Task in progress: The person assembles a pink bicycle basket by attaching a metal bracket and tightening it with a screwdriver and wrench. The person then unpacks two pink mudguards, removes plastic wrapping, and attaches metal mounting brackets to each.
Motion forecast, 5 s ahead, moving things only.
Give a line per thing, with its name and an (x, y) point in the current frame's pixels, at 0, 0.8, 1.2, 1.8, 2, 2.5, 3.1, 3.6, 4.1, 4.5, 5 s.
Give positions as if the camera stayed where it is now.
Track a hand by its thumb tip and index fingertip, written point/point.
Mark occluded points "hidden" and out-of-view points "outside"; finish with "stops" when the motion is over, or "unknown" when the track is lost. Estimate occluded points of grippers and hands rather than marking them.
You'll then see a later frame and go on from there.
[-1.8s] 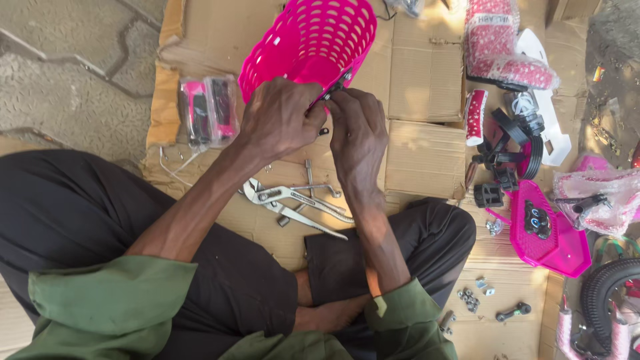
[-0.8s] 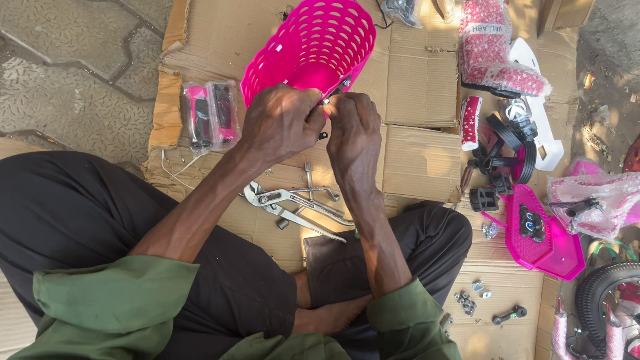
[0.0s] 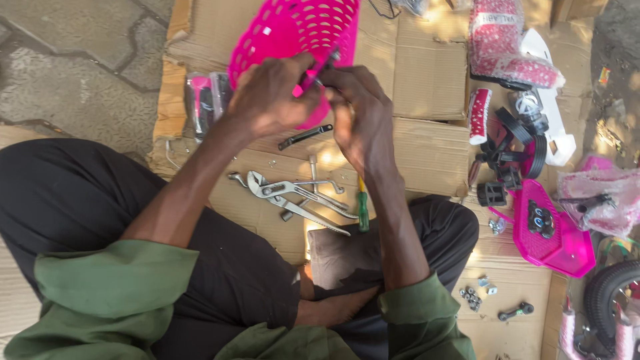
pink plastic bicycle basket: (295, 42) (295, 26) (291, 51) (298, 54) (298, 53) (297, 50) (304, 52) (283, 28) (286, 27) stops
Y-shaped socket wrench: (314, 194) (314, 194) (323, 164) (340, 138) (318, 149) (303, 165) (323, 135) (292, 98) (273, 85) (267, 85) (299, 98)
silver offset ring spanner: (290, 183) (290, 183) (296, 146) (286, 131) stops
left hand: (316, 92)/(308, 80) (283, 62)/(291, 47) (278, 64)/(286, 41) (267, 62)/(285, 23) (261, 62)/(280, 27) (256, 66)/(279, 19) (269, 77)/(271, 73) (268, 78)/(272, 66) (262, 89)/(285, 66) (273, 70)/(277, 74) (284, 67)/(287, 65)
right hand: (330, 89)/(324, 75) (319, 200)/(304, 181) (345, 190)/(329, 160) (369, 163)/(352, 146) (352, 169)/(332, 153) (316, 190)/(316, 171) (336, 156)/(340, 148) (326, 137)/(330, 130) (318, 119)/(320, 110) (310, 118)/(316, 105) (331, 110)/(319, 109)

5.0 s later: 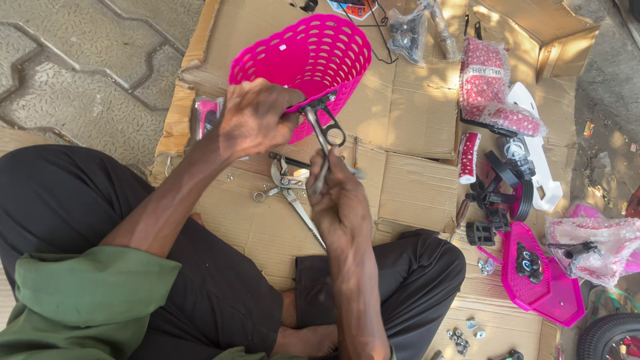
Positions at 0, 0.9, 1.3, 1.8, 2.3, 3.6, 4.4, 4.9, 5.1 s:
pink plastic bicycle basket: (301, 70) (312, 81) (308, 75) (307, 74) (309, 82) (309, 91) (296, 95) (280, 74) (273, 69)
Y-shaped socket wrench: (328, 155) (333, 161) (334, 159) (366, 161) (355, 157) (348, 168) (323, 173) (300, 150) (294, 146)
left hand: (292, 107)/(295, 106) (294, 123)/(305, 116) (295, 125)/(296, 126) (300, 123)/(305, 109) (292, 134)/(309, 122) (314, 129)/(317, 124) (316, 124)/(283, 127) (295, 95)/(263, 96) (291, 82)/(268, 100)
right hand: (337, 152)/(325, 151) (343, 154)/(339, 152) (344, 161)/(340, 158) (362, 162)/(361, 158) (351, 164)/(356, 150) (341, 171)/(353, 156) (320, 176)/(322, 173) (308, 148)/(300, 148) (303, 147)/(302, 153)

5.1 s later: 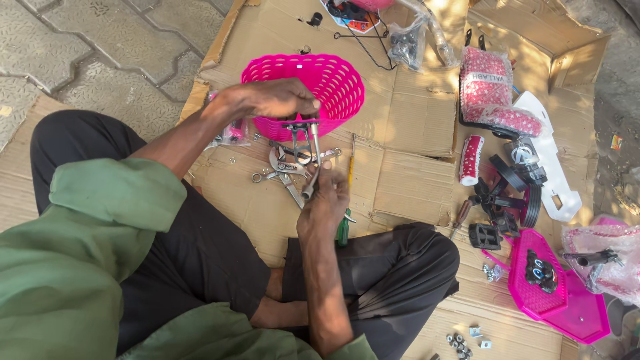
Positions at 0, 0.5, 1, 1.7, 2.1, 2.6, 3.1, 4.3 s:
Y-shaped socket wrench: (320, 166) (315, 160) (317, 167) (332, 174) (314, 165) (306, 167) (304, 176) (332, 191)
left hand: (319, 106)/(297, 123) (291, 129)/(287, 133) (293, 127)/(290, 128) (287, 135)/(300, 113) (284, 135)/(281, 125) (276, 133)/(290, 126) (277, 142)/(285, 134) (279, 144)/(276, 128)
right hand: (328, 166)/(327, 173) (309, 169)/(320, 154) (325, 159)/(310, 161) (338, 171)/(327, 168) (311, 169)/(316, 163) (298, 172)/(309, 158) (310, 173)/(297, 172) (402, 336)/(414, 333)

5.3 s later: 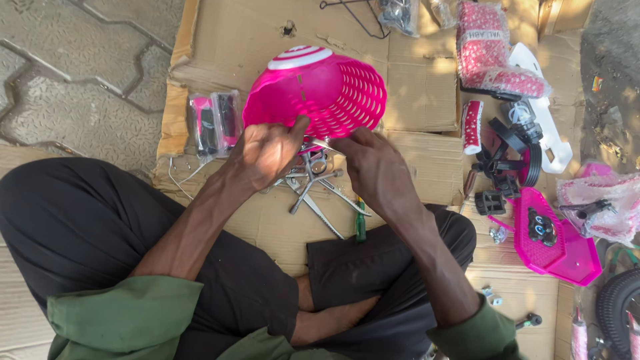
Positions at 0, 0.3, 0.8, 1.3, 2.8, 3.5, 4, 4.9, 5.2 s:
pink plastic bicycle basket: (315, 95) (320, 94) (321, 97) (295, 52) (281, 42) (258, 40) (270, 45) (301, 63) (301, 69)
Y-shaped socket wrench: (312, 180) (312, 180) (312, 180) (312, 180) (318, 122) (305, 128) (313, 132) (395, 152) (385, 101)
long silver ring spanner: (335, 148) (372, 136) (365, 137) (334, 49) (317, 33) (286, 24) (306, 32) (342, 69) (345, 85)
left hand: (294, 140)/(304, 117) (298, 138)/(308, 115) (300, 140)/(307, 125) (297, 114)/(291, 100) (285, 95)/(275, 90) (272, 97)/(263, 99) (280, 99)/(271, 99) (294, 121)/(293, 108) (301, 124)/(298, 111)
right hand: (350, 156)/(335, 140) (364, 146)/(340, 133) (343, 153)/(333, 141) (370, 148)/(353, 132) (311, 136)/(312, 115) (313, 123)/(316, 129) (305, 134)/(307, 138) (400, 135)/(392, 121) (372, 59)/(373, 60)

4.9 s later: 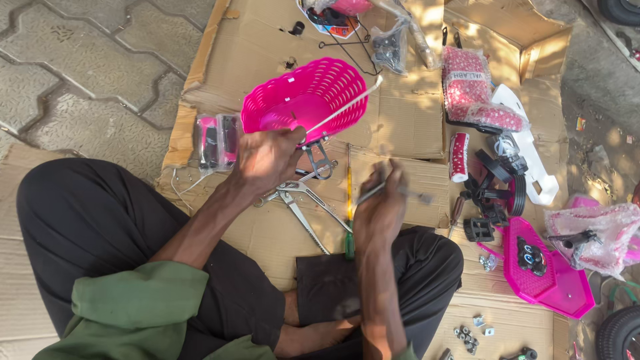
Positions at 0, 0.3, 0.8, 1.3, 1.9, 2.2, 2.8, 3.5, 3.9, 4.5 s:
pink plastic bicycle basket: (305, 102) (309, 106) (314, 106) (316, 108) (312, 106) (314, 104) (312, 104) (318, 101) (336, 108) (534, 171)
Y-shaped socket wrench: (388, 184) (379, 137) (407, 130) (397, 123) (375, 162) (353, 169) (339, 169) (340, 170) (329, 198) (319, 224)
long silver ring spanner: (342, 108) (345, 122) (375, 115) (362, 119) (345, 81) (344, 79) (338, 78) (340, 81) (325, 67) (305, 99)
left hand: (296, 152)/(296, 141) (303, 156)/(301, 144) (303, 151)/(310, 121) (321, 152)/(322, 132) (317, 140)/(317, 122) (317, 142)/(315, 122) (313, 141)/(315, 117) (311, 137)/(313, 114) (310, 128)/(311, 123) (202, 138)/(201, 143)
right hand: (395, 169)/(388, 156) (370, 100)/(371, 101) (404, 100)/(398, 103) (385, 93)/(381, 98) (363, 159)/(364, 149) (340, 167)/(343, 159) (329, 177)/(335, 154) (328, 176)/(332, 167) (321, 178)/(327, 159) (433, 228)/(434, 217)

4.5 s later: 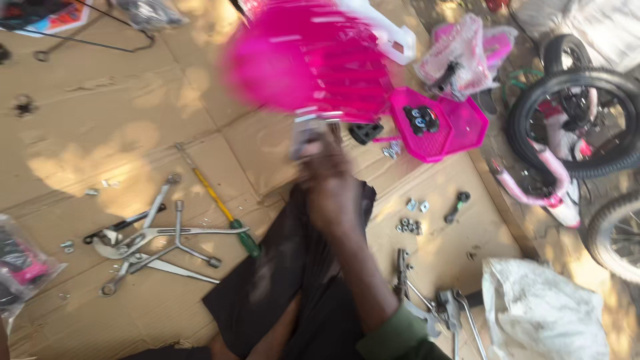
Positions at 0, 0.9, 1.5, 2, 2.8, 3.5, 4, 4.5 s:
pink plastic bicycle basket: (310, 62) (456, 178) stops
long silver ring spanner: (66, 131) (95, 187) (124, 228) stops
black wire mudguard stays: (95, 35) (95, 35) (107, 44) (198, 169) (174, 197) stops
black plastic clamp: outside outside outside outside (61, 31) (237, 111) (355, 114) (365, 101)
left hand: (25, 238)/(34, 241) (99, 192)/(92, 208) (53, 231)/(7, 232) (84, 218)/(56, 216) (101, 244)/(67, 242) (62, 249)/(44, 248) (68, 237)/(32, 230) (71, 233)/(31, 229)
right hand: (316, 154)/(313, 143) (417, 115)/(411, 121) (141, 81)/(131, 39) (202, 204)/(219, 198) (116, 27)/outside (240, 130)/(238, 118) (358, 126)/(359, 120) (385, 112)/(396, 102)

